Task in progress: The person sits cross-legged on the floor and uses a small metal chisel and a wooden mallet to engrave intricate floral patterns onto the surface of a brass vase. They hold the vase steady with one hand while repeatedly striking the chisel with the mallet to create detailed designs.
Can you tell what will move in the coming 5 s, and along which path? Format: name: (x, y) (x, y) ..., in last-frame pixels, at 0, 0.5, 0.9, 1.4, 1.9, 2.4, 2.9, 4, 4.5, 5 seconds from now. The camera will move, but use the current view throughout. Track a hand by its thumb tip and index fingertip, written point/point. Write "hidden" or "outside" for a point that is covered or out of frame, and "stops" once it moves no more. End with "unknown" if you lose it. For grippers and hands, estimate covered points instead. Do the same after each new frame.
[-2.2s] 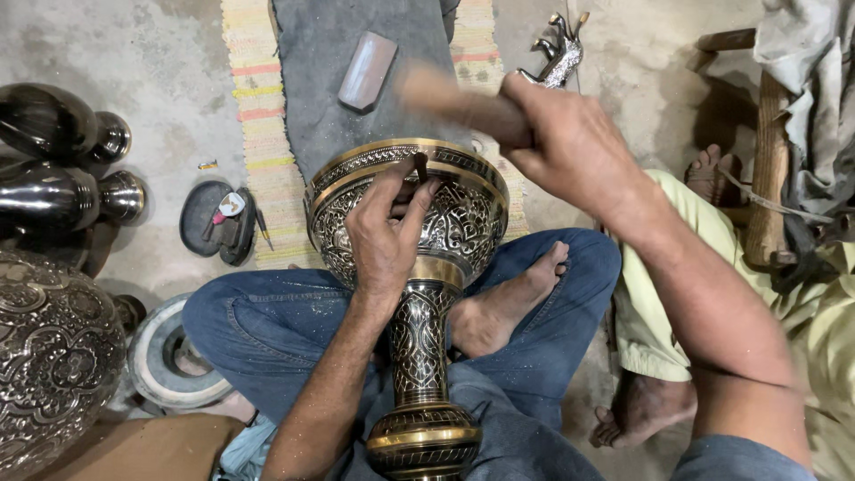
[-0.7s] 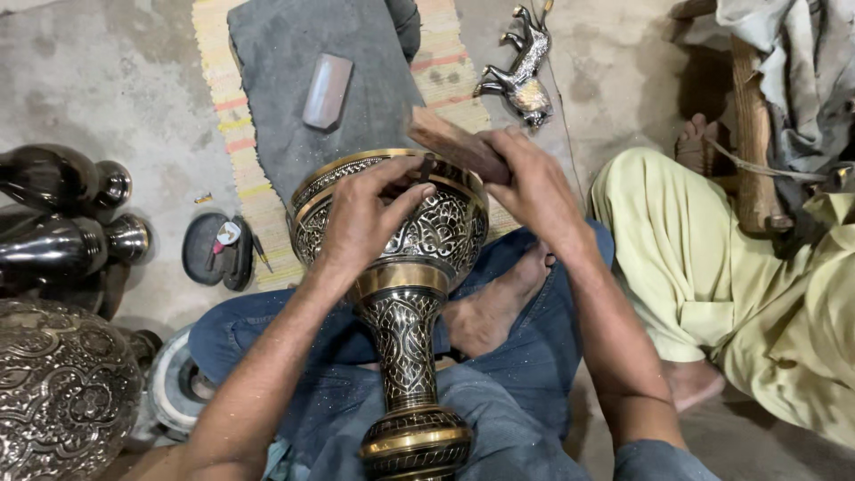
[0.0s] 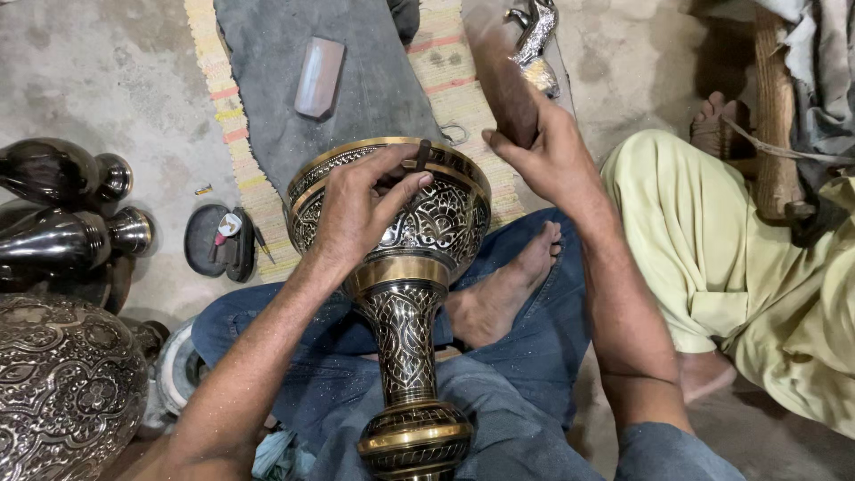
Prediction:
engraved black and brass vase: (397, 274) (396, 275) (394, 273) (396, 272) (394, 272) (393, 276) (401, 275) (371, 286) (385, 282) (386, 278)
wooden mallet stick: (508, 91) (476, 143) (481, 139) (484, 132) (500, 120) (470, 144) (474, 161) (478, 201) (484, 188) (472, 194)
small metal chisel: (421, 156) (413, 163) (424, 154) (426, 157) (427, 156) (418, 166) (361, 309) (383, 187) (404, 189) (398, 186)
left hand: (425, 183)/(415, 153) (424, 182)/(417, 150) (424, 181)/(416, 151) (426, 183)/(414, 158) (425, 185)/(417, 153) (422, 185)/(412, 157) (384, 305)/(372, 295) (390, 215)/(402, 178) (394, 213)/(408, 176) (398, 214)/(407, 182)
right hand: (486, 141)/(499, 98) (504, 157)/(506, 138) (501, 164)/(506, 131) (502, 160)/(508, 129) (491, 163)/(508, 136) (497, 172)/(505, 140) (452, 174)/(464, 168) (472, 243)/(487, 197) (491, 232)/(498, 183) (493, 210)/(494, 190)

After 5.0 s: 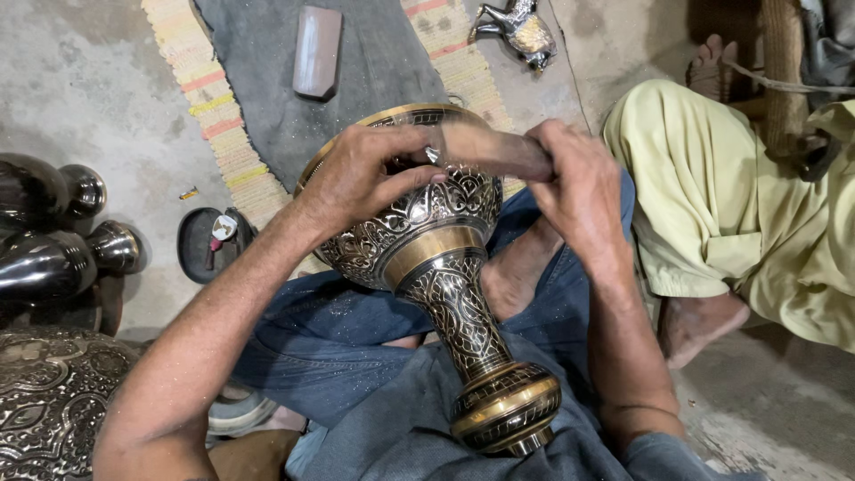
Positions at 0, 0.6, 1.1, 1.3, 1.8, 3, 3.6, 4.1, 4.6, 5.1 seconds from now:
wooden mallet stick: (508, 154) (546, 126) (531, 125) (533, 131) (506, 146) (502, 145) (535, 108) (539, 107) (571, 84) (529, 95)
right hand: (529, 167)/(533, 145) (531, 172)/(544, 139) (528, 167)/(546, 147) (528, 170)/(542, 137) (533, 179)/(540, 143) (534, 174)/(542, 144) (531, 160)/(550, 124) (525, 154)/(551, 138) (529, 134)/(553, 106) (524, 156)/(533, 115)

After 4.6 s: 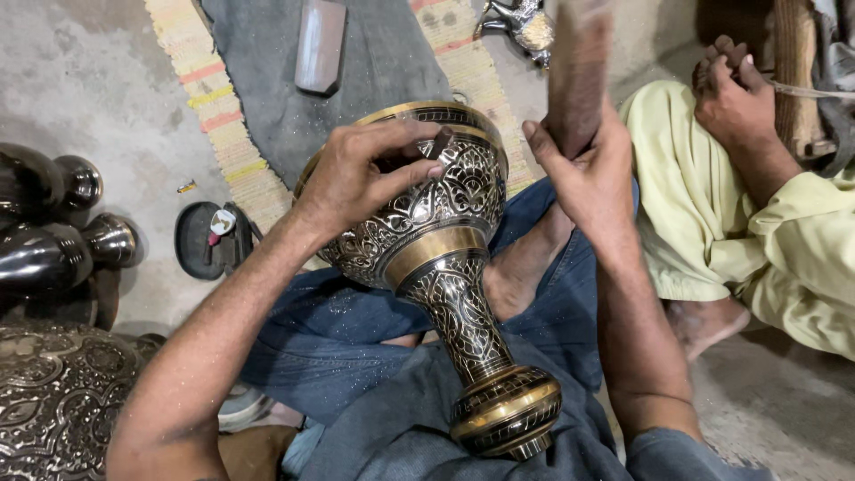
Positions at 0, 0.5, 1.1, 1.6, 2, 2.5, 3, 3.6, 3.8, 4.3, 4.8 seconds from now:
wooden mallet stick: (577, 83) (533, 93) (506, 130) (521, 102) (529, 104) (519, 110) (495, 135) (492, 132) (493, 126) (488, 131) (520, 95)
left hand: (435, 173)/(437, 134) (433, 173)/(433, 136) (432, 176)/(434, 133) (433, 177)/(432, 137) (434, 173)/(432, 131) (431, 170)/(430, 133) (431, 175)/(429, 141) (427, 177)/(428, 139) (428, 174)/(431, 134) (429, 176)/(425, 147) (428, 174)/(423, 134)
right hand: (533, 133)/(558, 105) (527, 155)/(537, 113) (537, 163)/(544, 127) (524, 158)/(540, 131) (522, 152)/(540, 127) (524, 159)/(537, 111) (529, 165)/(537, 134) (527, 166)/(539, 133) (528, 161)/(531, 123) (531, 154)/(533, 131) (520, 147)/(533, 108)

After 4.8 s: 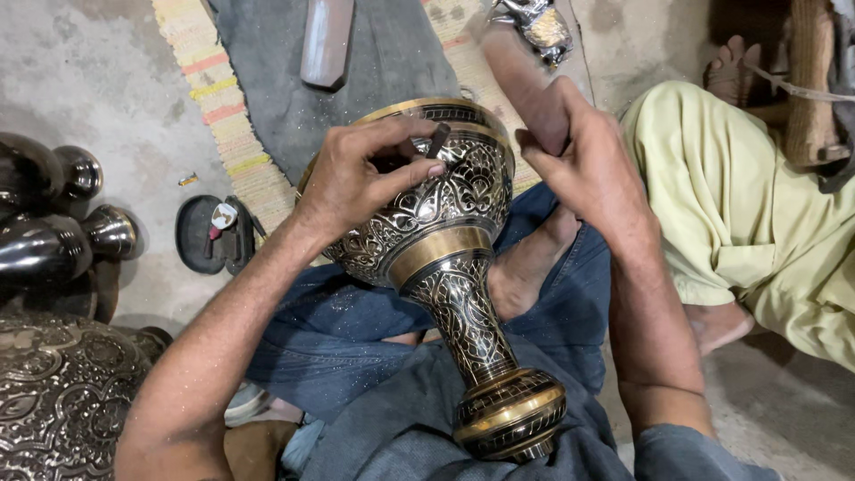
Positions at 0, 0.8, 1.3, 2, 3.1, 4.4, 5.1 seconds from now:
wooden mallet stick: (530, 96) (503, 130) (519, 105) (532, 127) (514, 86) (493, 123) (497, 114)
small metal chisel: (437, 142) (433, 147) (436, 143) (328, 123) (425, 139) (419, 151) (417, 152)
left hand: (434, 174)/(430, 133) (432, 173)/(430, 133) (433, 172)/(429, 133) (345, 135)/(331, 107) (428, 173)/(417, 128) (426, 177)/(413, 128) (427, 175)/(413, 135)
right hand: (529, 148)/(543, 110) (541, 141)/(543, 132) (530, 147)/(545, 85) (530, 173)/(550, 145) (522, 117)/(533, 76) (536, 144)/(532, 109) (535, 123)/(534, 100)

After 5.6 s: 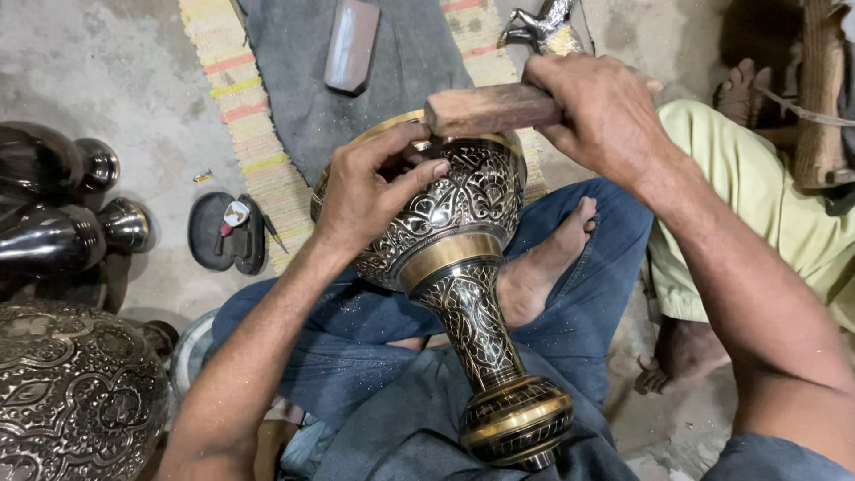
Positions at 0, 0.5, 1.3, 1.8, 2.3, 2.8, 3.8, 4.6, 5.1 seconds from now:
engraved black and brass vase: (449, 255) (449, 253) (451, 254) (451, 253) (450, 251) (427, 254) (440, 253) stops
wooden mallet stick: (512, 107) (554, 50) (498, 111) (498, 100) (518, 96) (530, 143) (514, 101) (518, 126) (526, 114)
small metal chisel: (436, 147) (436, 137) (430, 148) (429, 143) (305, 172) (265, 199) (455, 138) (455, 150) (462, 146)
left hand: (444, 171)/(431, 131) (441, 165)/(430, 128) (440, 167)/(422, 136) (439, 168)/(422, 133) (325, 175)/(308, 155) (277, 191)/(252, 180) (463, 166)/(450, 129) (464, 172)/(450, 138) (467, 173)/(458, 135)
right hand: (541, 118)/(537, 86) (524, 95)/(542, 61) (531, 120)/(527, 94) (536, 111)/(533, 77) (494, 136)/(506, 97) (502, 144)/(508, 153) (529, 134)/(528, 84) (540, 130)/(543, 111) (547, 133)/(552, 104)

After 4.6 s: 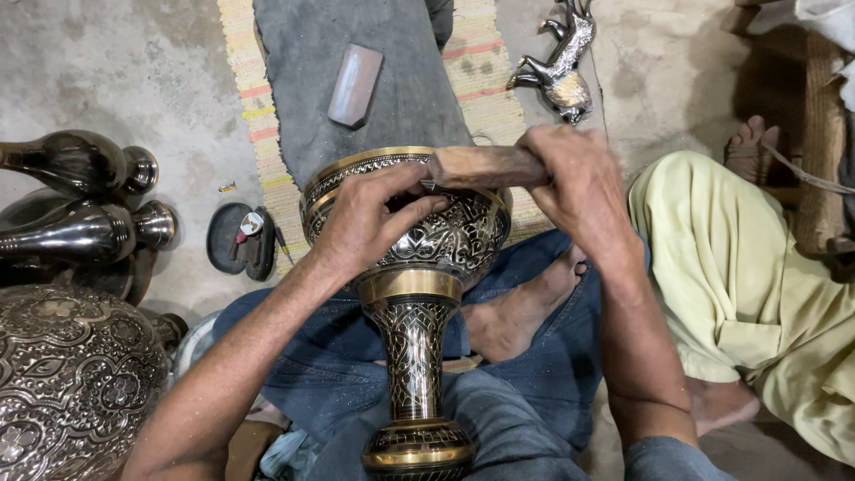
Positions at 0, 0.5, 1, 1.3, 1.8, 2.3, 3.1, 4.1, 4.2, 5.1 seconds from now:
wooden mallet stick: (502, 166) (507, 155) (517, 144) (504, 154) (502, 144) (497, 161) (512, 129) (489, 159) (497, 145) (488, 157)
right hand: (526, 171)/(526, 153) (530, 175)/(532, 148) (532, 170)/(537, 144) (524, 181)/(523, 147) (518, 181)/(517, 142) (529, 169)/(532, 152) (517, 162)/(533, 135) (523, 176)/(524, 147) (521, 166)/(530, 136) (510, 172)/(516, 149)

